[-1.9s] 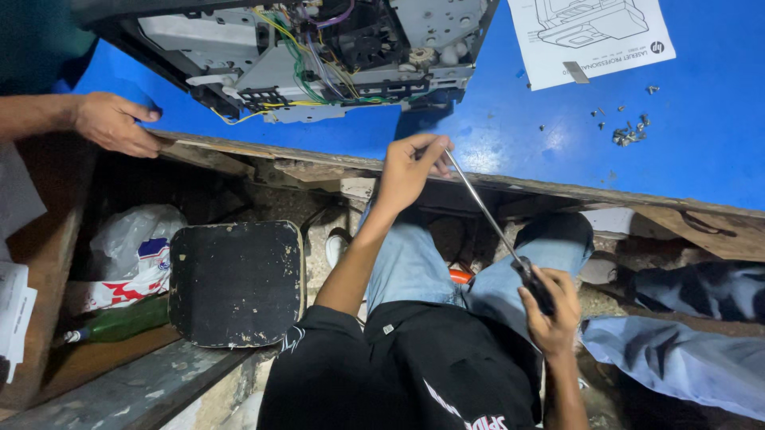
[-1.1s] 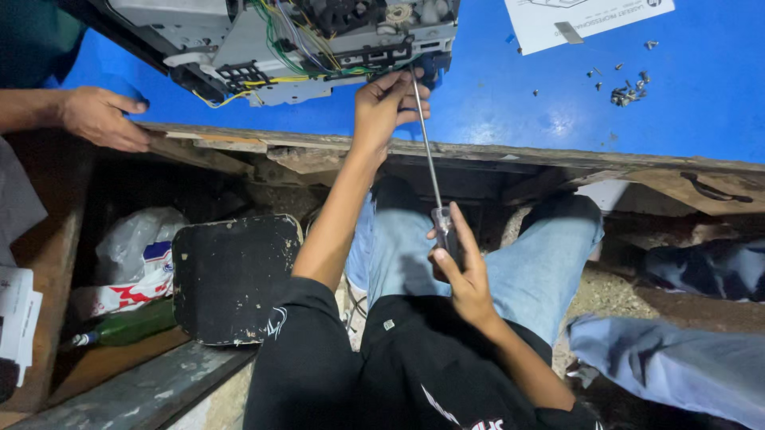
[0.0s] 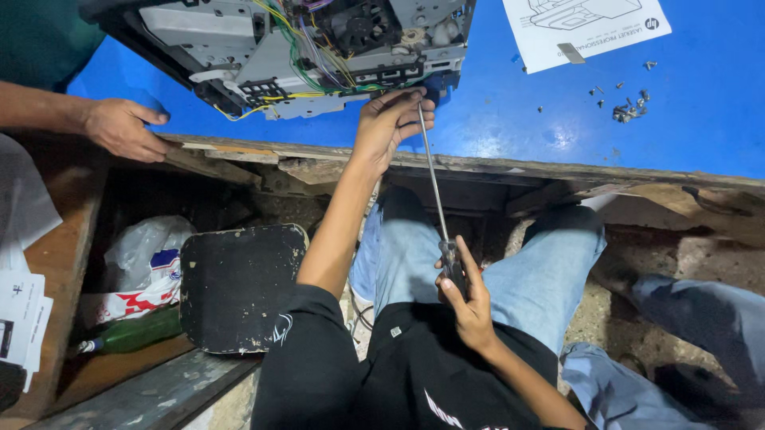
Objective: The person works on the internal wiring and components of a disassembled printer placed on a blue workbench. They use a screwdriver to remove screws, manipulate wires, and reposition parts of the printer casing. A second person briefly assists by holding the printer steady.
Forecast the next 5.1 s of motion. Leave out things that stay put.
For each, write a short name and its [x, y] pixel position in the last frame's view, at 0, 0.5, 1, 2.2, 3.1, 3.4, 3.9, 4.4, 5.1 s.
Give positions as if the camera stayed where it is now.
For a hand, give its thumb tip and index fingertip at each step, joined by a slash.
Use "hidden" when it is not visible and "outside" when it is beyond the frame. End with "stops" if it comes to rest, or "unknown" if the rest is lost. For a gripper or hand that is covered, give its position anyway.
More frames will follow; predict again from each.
long screwdriver with dark handle: [439, 202] [441, 204] [442, 206] [441, 199] [427, 177] [429, 178] [429, 182] [443, 216] [449, 219]
left hand: [413, 96]/[422, 91] [407, 103]/[417, 94] [411, 105]/[420, 95] [410, 103]/[427, 99] [412, 101]/[427, 95] [413, 102]/[427, 97] [411, 100]/[425, 98] [409, 106]/[424, 101] [405, 123]/[404, 110]
right hand: [443, 282]/[459, 240] [450, 282]/[462, 240] [451, 281]/[464, 241] [450, 280]/[463, 239] [427, 260]/[445, 217] [426, 262]/[448, 219] [431, 259]/[450, 216] [450, 293]/[465, 252] [462, 293]/[477, 255]

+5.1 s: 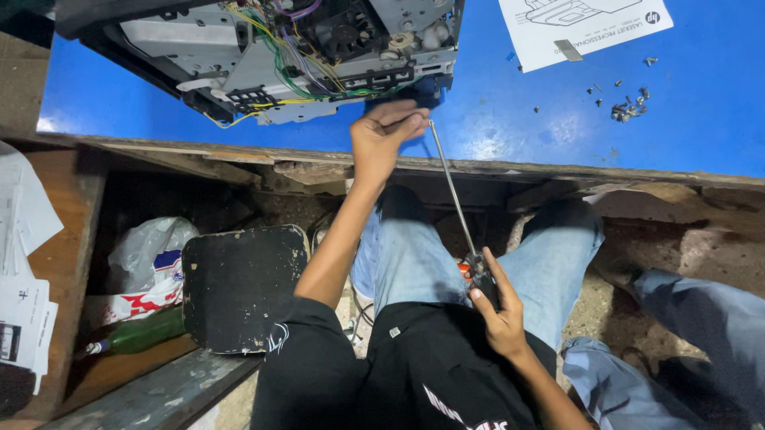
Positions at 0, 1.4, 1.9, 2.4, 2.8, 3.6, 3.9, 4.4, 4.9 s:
long screwdriver with dark handle: [460, 215] [473, 234] [449, 195] [443, 187] [438, 177] [439, 177] [440, 175] [445, 175] [450, 199]
left hand: [416, 117]/[414, 104] [414, 156]/[425, 144] [420, 102]/[433, 100] [417, 100]/[431, 99] [418, 100]/[432, 100] [420, 99]/[434, 97] [421, 96]/[434, 94] [421, 99]/[435, 97] [419, 105]/[433, 96]
right hand: [474, 291]/[488, 252] [503, 298]/[506, 257] [460, 277]/[473, 233] [450, 270]/[465, 226] [445, 262]/[460, 219] [443, 257]/[460, 215] [445, 256]/[461, 214] [455, 263]/[471, 221] [459, 272]/[474, 233]

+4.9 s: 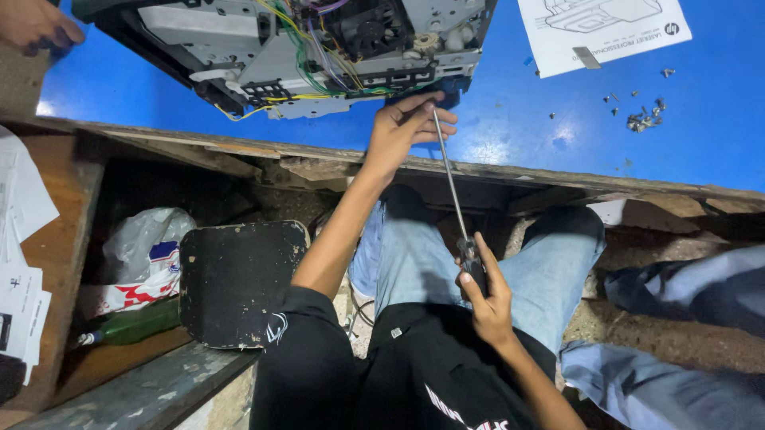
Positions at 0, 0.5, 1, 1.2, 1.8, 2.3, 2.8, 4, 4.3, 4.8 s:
long screwdriver with dark handle: [455, 202] [454, 194] [453, 194] [449, 187] [464, 205] [475, 216] [488, 212] [479, 209] [477, 209] [716, 172]
left hand: [429, 105]/[443, 96] [425, 102]/[441, 101] [427, 100]/[442, 95] [427, 100]/[441, 94] [432, 101]/[443, 97] [440, 111]/[445, 106] [440, 111]/[446, 107] [438, 112]/[449, 109] [440, 113]/[452, 109] [522, 124]/[522, 116]
right hand: [462, 275]/[479, 236] [461, 272]/[477, 230] [460, 268]/[476, 227] [455, 261]/[472, 221] [475, 283]/[490, 245] [486, 284]/[501, 246] [492, 282]/[507, 246] [494, 285]/[501, 245] [493, 284]/[503, 245] [688, 251]/[717, 231]

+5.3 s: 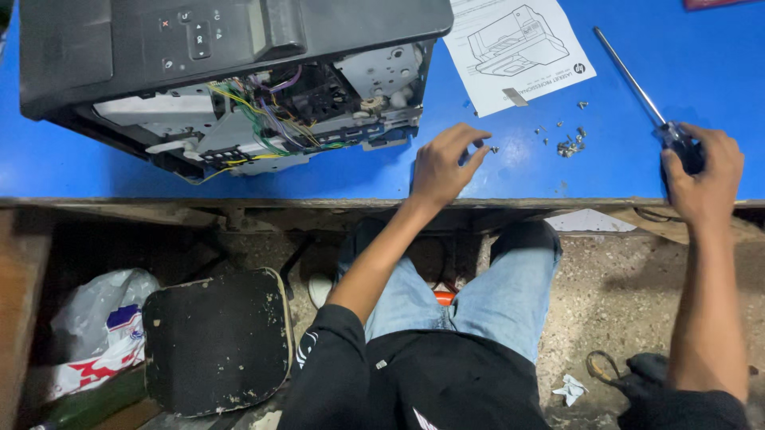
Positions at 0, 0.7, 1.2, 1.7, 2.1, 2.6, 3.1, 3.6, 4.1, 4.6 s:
long screwdriver with dark handle: [647, 102] [637, 87] stops
partly disassembled black printer: [239, 74] [229, 79] [303, 67] [292, 79] [232, 91] [208, 83] [221, 86] [204, 85] [235, 94] [219, 88]
left hand: [488, 152]/[490, 136] [453, 39]/outside unknown
right hand: [670, 165]/[686, 144] [635, 149]/[663, 121] [424, 118]/[417, 104] [400, 160]/[402, 123] [327, 237]/[348, 163] [381, 110]/[375, 87] [367, 29]/[370, 18] [361, 26]/outside [373, 54]/[374, 33] [367, 114]/[371, 85]

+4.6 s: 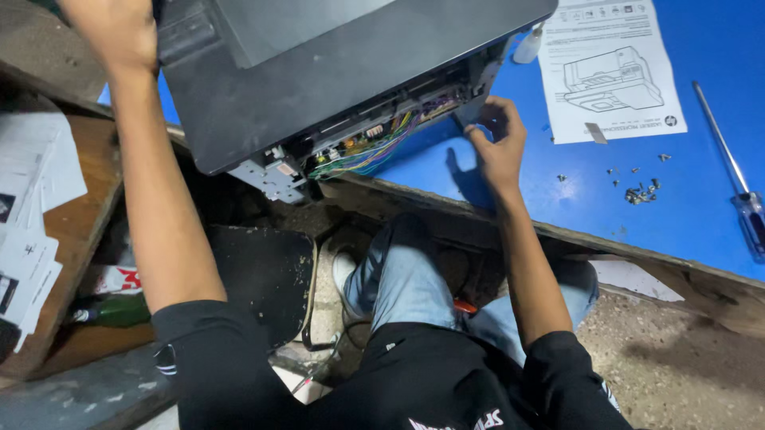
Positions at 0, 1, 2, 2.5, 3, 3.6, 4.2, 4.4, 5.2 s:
partly disassembled black printer: [341, 66] [344, 84] stops
left hand: outside [451, 158]/[452, 105] [456, 142]/[452, 103] [457, 128]/[454, 110] [450, 123]/[453, 112] [452, 122]/[456, 100] [462, 130]/[459, 112] [465, 129]/[462, 110] [464, 135]/[462, 101]
right hand: [468, 125]/[482, 99] [439, 162]/[469, 115] [444, 159]/[468, 117] [449, 149]/[469, 112] [439, 161]/[473, 116] [439, 160]/[469, 113] [446, 163]/[473, 112] [455, 153]/[477, 109] [471, 147]/[472, 113]

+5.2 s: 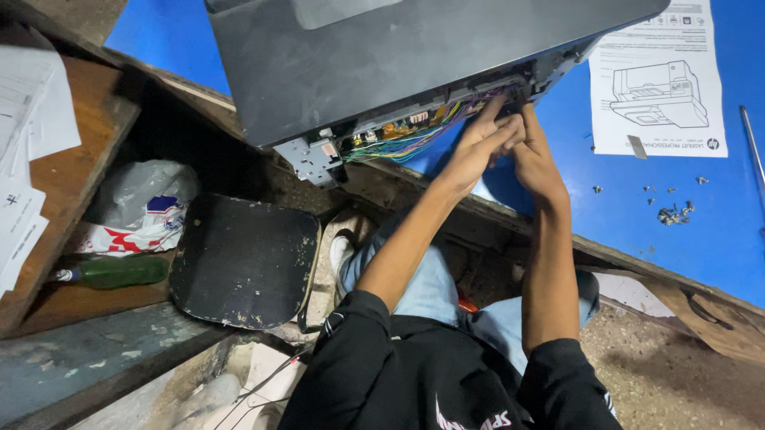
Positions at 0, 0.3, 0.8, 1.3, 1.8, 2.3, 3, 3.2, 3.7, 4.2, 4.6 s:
left hand: [516, 123]/[515, 88] [510, 123]/[512, 94] [514, 127]/[501, 89] [503, 101]/[499, 98] [503, 93]/[500, 96] [519, 109]/[513, 93] [523, 122]/[505, 96] [525, 121]/[507, 95] [515, 136]/[498, 97] [356, 193]/[322, 192] [324, 146]/[261, 129]
right hand: [510, 139]/[516, 104] [504, 137]/[509, 97] [491, 137]/[512, 86] [490, 137]/[514, 89] [489, 140]/[513, 95] [486, 142]/[499, 102] [496, 136]/[492, 115] [500, 127]/[484, 123] [495, 138]/[509, 101] [515, 123]/[519, 114] [514, 124]/[536, 97]

